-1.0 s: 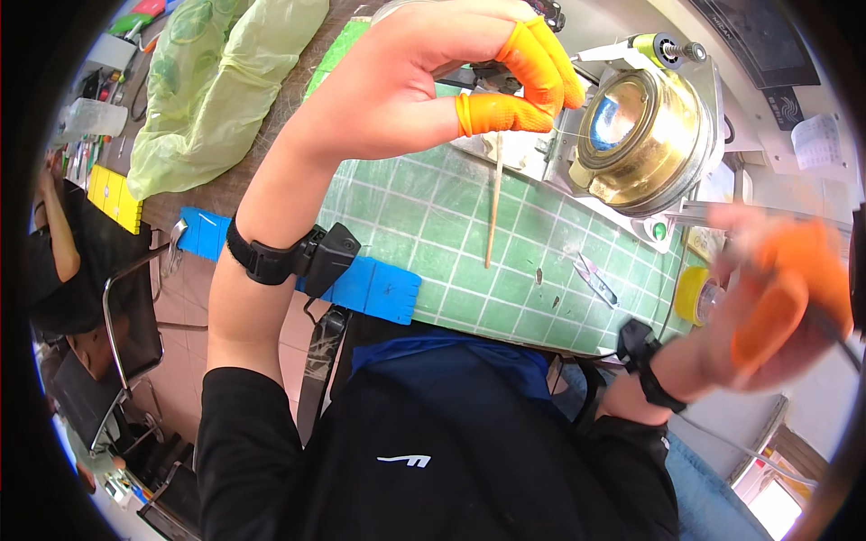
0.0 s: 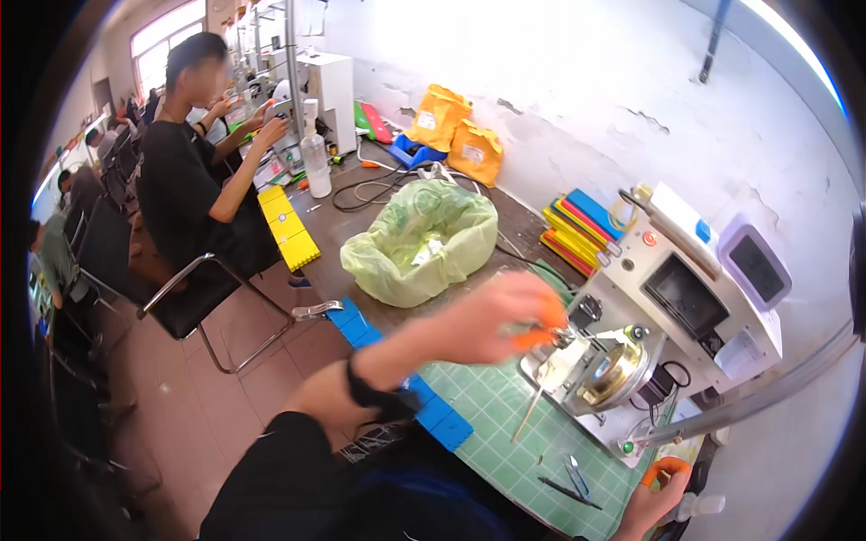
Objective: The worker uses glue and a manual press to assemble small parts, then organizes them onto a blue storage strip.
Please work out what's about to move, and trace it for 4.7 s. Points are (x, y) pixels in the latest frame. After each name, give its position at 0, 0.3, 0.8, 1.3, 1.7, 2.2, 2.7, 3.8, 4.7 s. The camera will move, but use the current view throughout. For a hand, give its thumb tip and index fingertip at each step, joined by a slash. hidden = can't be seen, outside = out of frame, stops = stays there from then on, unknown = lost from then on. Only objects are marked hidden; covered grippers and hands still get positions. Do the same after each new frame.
thin thread with small tip: hidden hidden hidden (451, 472) (449, 470) (417, 458) (424, 431) hidden hidden
left hand: (539, 340)/(546, 330) (192, 290)/(193, 278) (187, 282)/(178, 259) (436, 484)/(440, 459) (441, 481)/(445, 449) (409, 459)/(408, 443) (410, 436)/(423, 426) (403, 419)/(414, 411) (298, 295)/(307, 309)
right hand: (654, 470)/(664, 463) (638, 452)/(652, 443) (520, 463)/(530, 448) (447, 481)/(466, 458) (454, 480)/(464, 463) (429, 477)/(441, 464) (449, 451)/(459, 419) (454, 446)/(460, 421) (458, 440)/(471, 411)

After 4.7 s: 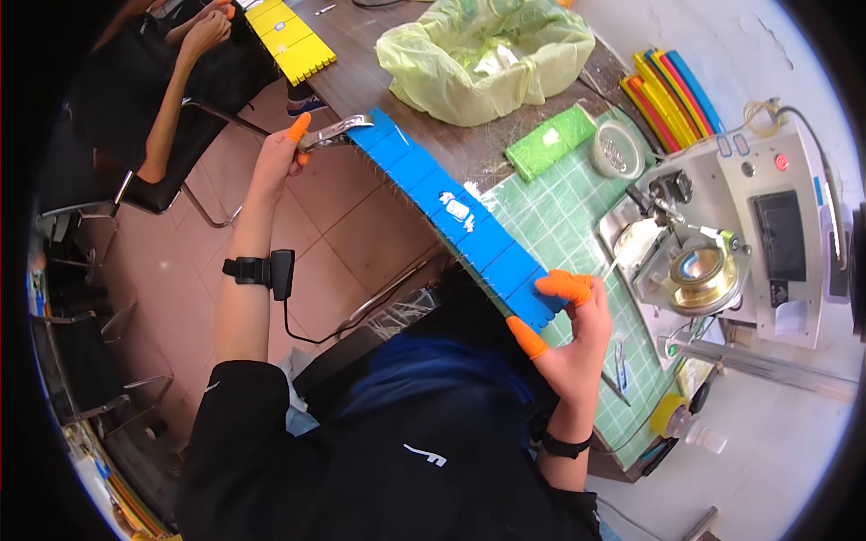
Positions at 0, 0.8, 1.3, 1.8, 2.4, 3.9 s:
blue notched storage strip: (460, 216) outside hidden hidden hidden hidden
metal spring clamp: (334, 131) (309, 133) (309, 133) (309, 133) hidden hidden
left hand: (296, 122)/(308, 137) (218, 134)/(447, 33) (397, 212)/(428, 250) (293, 210)/(295, 210) unknown
right hand: (520, 323)/(546, 289) (750, 420)/(814, 414) unknown

